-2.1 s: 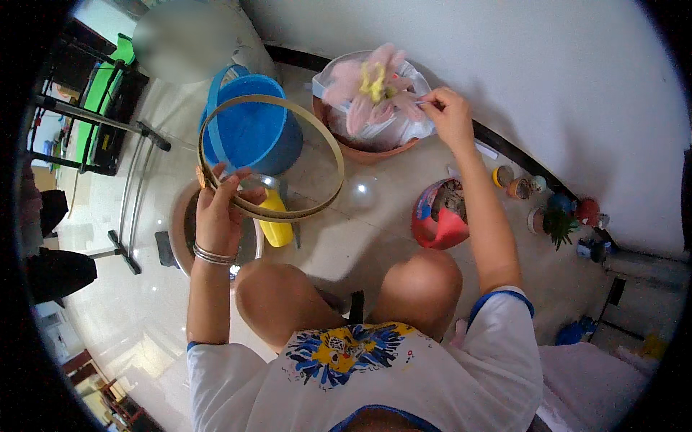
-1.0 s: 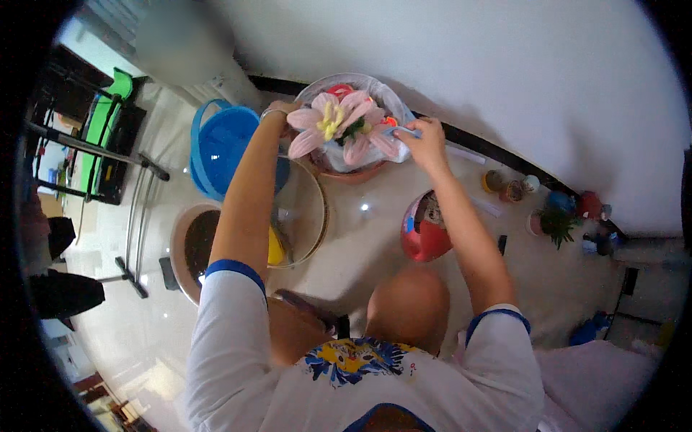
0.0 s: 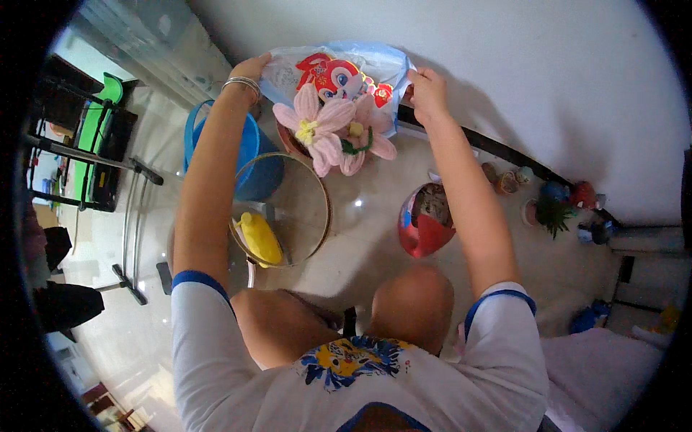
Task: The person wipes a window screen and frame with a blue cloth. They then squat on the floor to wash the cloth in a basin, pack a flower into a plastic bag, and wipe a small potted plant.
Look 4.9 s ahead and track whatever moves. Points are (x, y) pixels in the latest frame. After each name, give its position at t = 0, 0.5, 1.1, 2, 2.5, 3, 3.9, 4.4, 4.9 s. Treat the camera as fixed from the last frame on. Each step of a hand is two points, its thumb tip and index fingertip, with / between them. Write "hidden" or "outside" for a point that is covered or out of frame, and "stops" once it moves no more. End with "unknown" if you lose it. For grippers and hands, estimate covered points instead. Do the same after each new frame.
white drawstring trash bag: (335, 86) (329, 67) (411, 121) (408, 169) (529, 189) (567, 224) (513, 207) (526, 207) (533, 212)
pink artificial flower: (330, 130) (321, 74) (654, 127) (454, 287) (559, 289) (586, 295) (611, 236) (621, 220) (639, 221)
round blue ornament: (554, 191) (554, 191) (554, 191) (554, 191) (554, 191) (554, 191) (554, 191) (548, 196) (594, 192)
left hand: (272, 53)/(275, 59) outside/(239, 3) unknown
right hand: (409, 72)/(406, 75) (450, 17)/(444, 21) (584, 25)/(572, 16) (468, 133)/(463, 135) (618, 174)/(609, 161) (613, 207)/(609, 201) (573, 198)/(575, 197) (556, 197)/(560, 191) (607, 204)/(609, 193)

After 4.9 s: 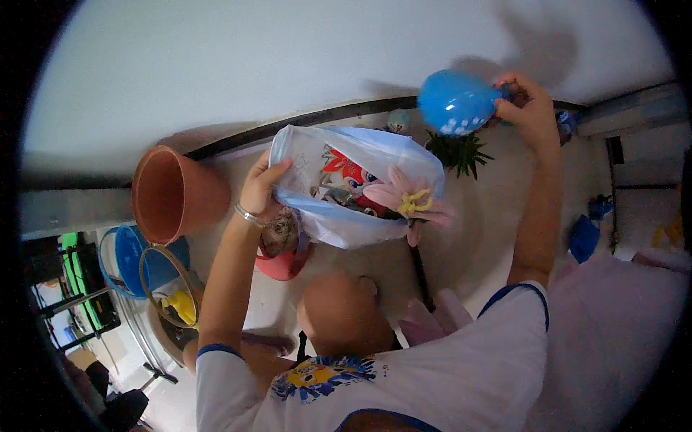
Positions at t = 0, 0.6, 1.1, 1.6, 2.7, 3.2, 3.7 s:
white drawstring trash bag: (355, 186) (332, 197) (338, 186) (362, 174) (135, 291) (188, 279) (215, 273)
pink artificial flower: (409, 203) (405, 225) (398, 199) (374, 149) (151, 312) (204, 306) (236, 291)
round blue ornament: (457, 103) (329, 190) (316, 182) hidden hidden (190, 302) (217, 282)
left hand: (287, 164)/(292, 146) (274, 149)/(283, 135) (274, 148)/(284, 136) (258, 140)/(272, 138) (103, 309)/(114, 295) (174, 324)/(184, 317) (177, 315)/(185, 311)
right hand: (493, 107)/(493, 87) (366, 191)/(356, 168) (410, 172)/(406, 172) (469, 131)/(459, 127) (96, 210)/(122, 216) (176, 210)/(190, 221) (250, 156)/(255, 165)

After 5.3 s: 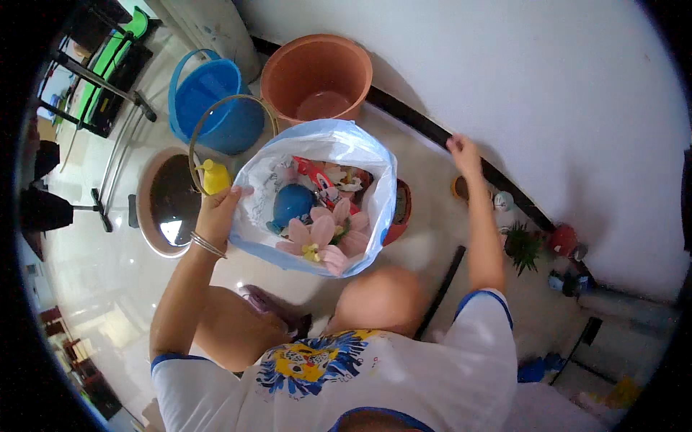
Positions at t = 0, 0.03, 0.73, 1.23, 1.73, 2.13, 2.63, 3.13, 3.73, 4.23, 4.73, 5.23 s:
white drawstring trash bag: (316, 198) (317, 197) (305, 204) (305, 207) (322, 195) (337, 192) (339, 198) (332, 193) (321, 204) (326, 204) (323, 215) (316, 235)
pink artificial flower: (323, 235) (325, 236) (322, 240) (321, 242) (329, 234) (331, 234) (329, 242) (328, 227) (321, 212) (317, 216) (309, 224) hidden
round blue ornament: (294, 204) (296, 203) (300, 200) (297, 203) (290, 207) (283, 209) (282, 214) (279, 209) (278, 211) (271, 213) hidden hidden
short white strip: hidden hidden (334, 188) (334, 192) (329, 193) (321, 198) (319, 202) (331, 198) hidden hidden hidden hidden
long white strip: (405, 131) (405, 131) (400, 135) (418, 120) (497, 93) (509, 165) (314, 202) (397, 184) (410, 190) (427, 201) (418, 235) (476, 276)
left hand: (239, 188)/(252, 192) (240, 187)/(253, 192) (241, 190)/(251, 195) (239, 190)/(252, 193) (250, 175)/(258, 181) (253, 174)/(258, 183) (274, 185)/(274, 185) (254, 179)/(253, 185) (245, 198)/(242, 202) (246, 194)/(240, 189) (264, 183)/(269, 187) (288, 188)/(304, 201)
right hand: (449, 147)/(455, 138) (448, 150)/(455, 144) (437, 167)/(440, 159) (467, 148)/(470, 148) (615, 205)/(615, 208) unknown

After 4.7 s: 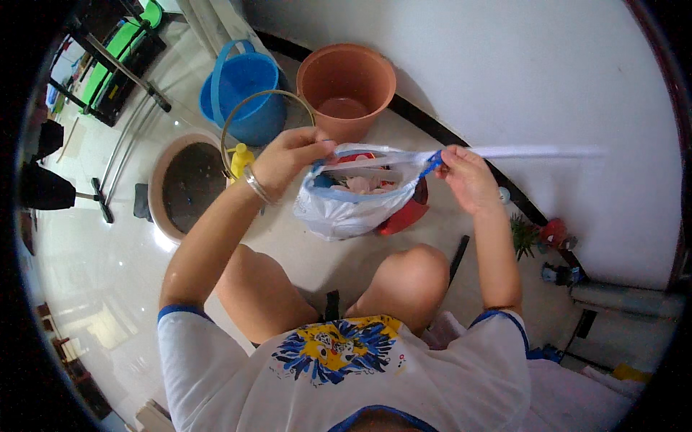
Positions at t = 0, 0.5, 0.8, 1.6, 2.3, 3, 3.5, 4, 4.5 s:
white drawstring trash bag: (357, 192) (357, 207) (328, 240) (103, 285) (109, 285) (122, 267) stops
long white strip: (481, 152) (516, 142) (498, 87) (41, 242) (54, 257) (70, 228) (71, 202) stops
left hand: (333, 147)/(332, 153) (370, 143)/(379, 155) (305, 108)/(315, 131) unknown
right hand: (445, 150)/(442, 155) (404, 161)/(388, 120) (572, 234)/(488, 186) (212, 72)/(203, 87) (172, 143)/(174, 150) (180, 164)/(184, 170) (366, 102)/(358, 105) (478, 200)/(475, 201) (474, 208)/(493, 209)

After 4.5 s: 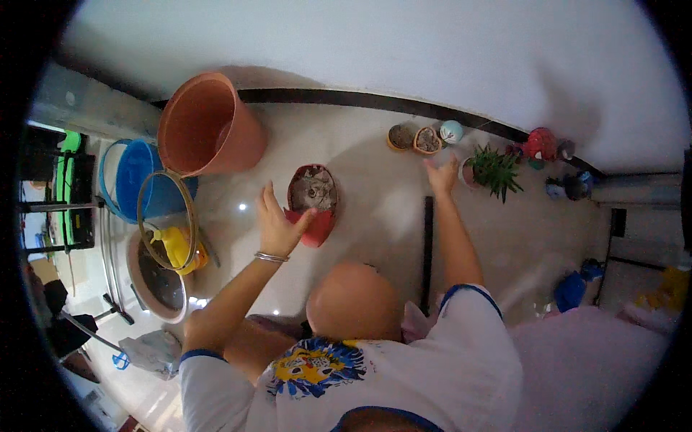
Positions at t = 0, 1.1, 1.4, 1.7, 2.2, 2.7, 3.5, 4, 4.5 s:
orange heart-shaped pot: (427, 140) (452, 171) (446, 169) (409, 166) (395, 173) (399, 172) (232, 157) (133, 329) (216, 318)
small round yellow pot: (400, 137) (405, 140) (385, 145) (374, 143) stops
left hand: (311, 213)/(269, 184) (399, 154)/(405, 128) (382, 160)/(385, 130) (386, 185)/(411, 142) (378, 192)/(401, 150) (389, 187)/(403, 159) (240, 186)/(223, 126) (145, 340)/(121, 316) (227, 327)/(209, 310)
right hand: (428, 160)/(452, 152) (446, 185)/(463, 171) (435, 183)/(461, 165) (399, 180)/(424, 155) (386, 183)/(410, 159) (416, 202)/(432, 187) (353, 136)/(363, 115) (168, 279)/(157, 266) (173, 280)/(159, 275)

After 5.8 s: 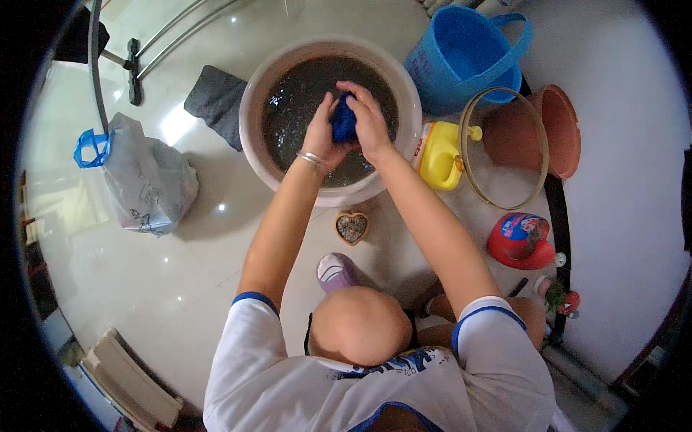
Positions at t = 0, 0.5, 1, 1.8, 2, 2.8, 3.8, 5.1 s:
tan bin rim ring: (504, 149) (504, 149) (504, 149) (513, 149) (575, 117) (563, 132) (160, 284) (151, 315)
terracotta-colored trash bin: (535, 132) (535, 132) (535, 132) (535, 132) (535, 132) (562, 137) (177, 256) (168, 302)
blue cloth: (344, 119) hidden hidden (368, 108) (411, 105) (453, 125) (197, 358) (348, 186)
left hand: (328, 95)/(354, 98) (339, 79)/(348, 93) (344, 95)/(349, 109) (383, 87)/(367, 97) (430, 89)/(410, 99) (467, 112)/(461, 106) (170, 334)/(185, 335) (328, 197)/(331, 177)
right hand: (350, 101)/(343, 88) (344, 91)/(351, 73) (350, 102)/(344, 91) (469, 176)/(472, 139) (574, 152)/(583, 145) (577, 172)/(571, 175) (247, 201)/(260, 209) (345, 190)/(338, 170)

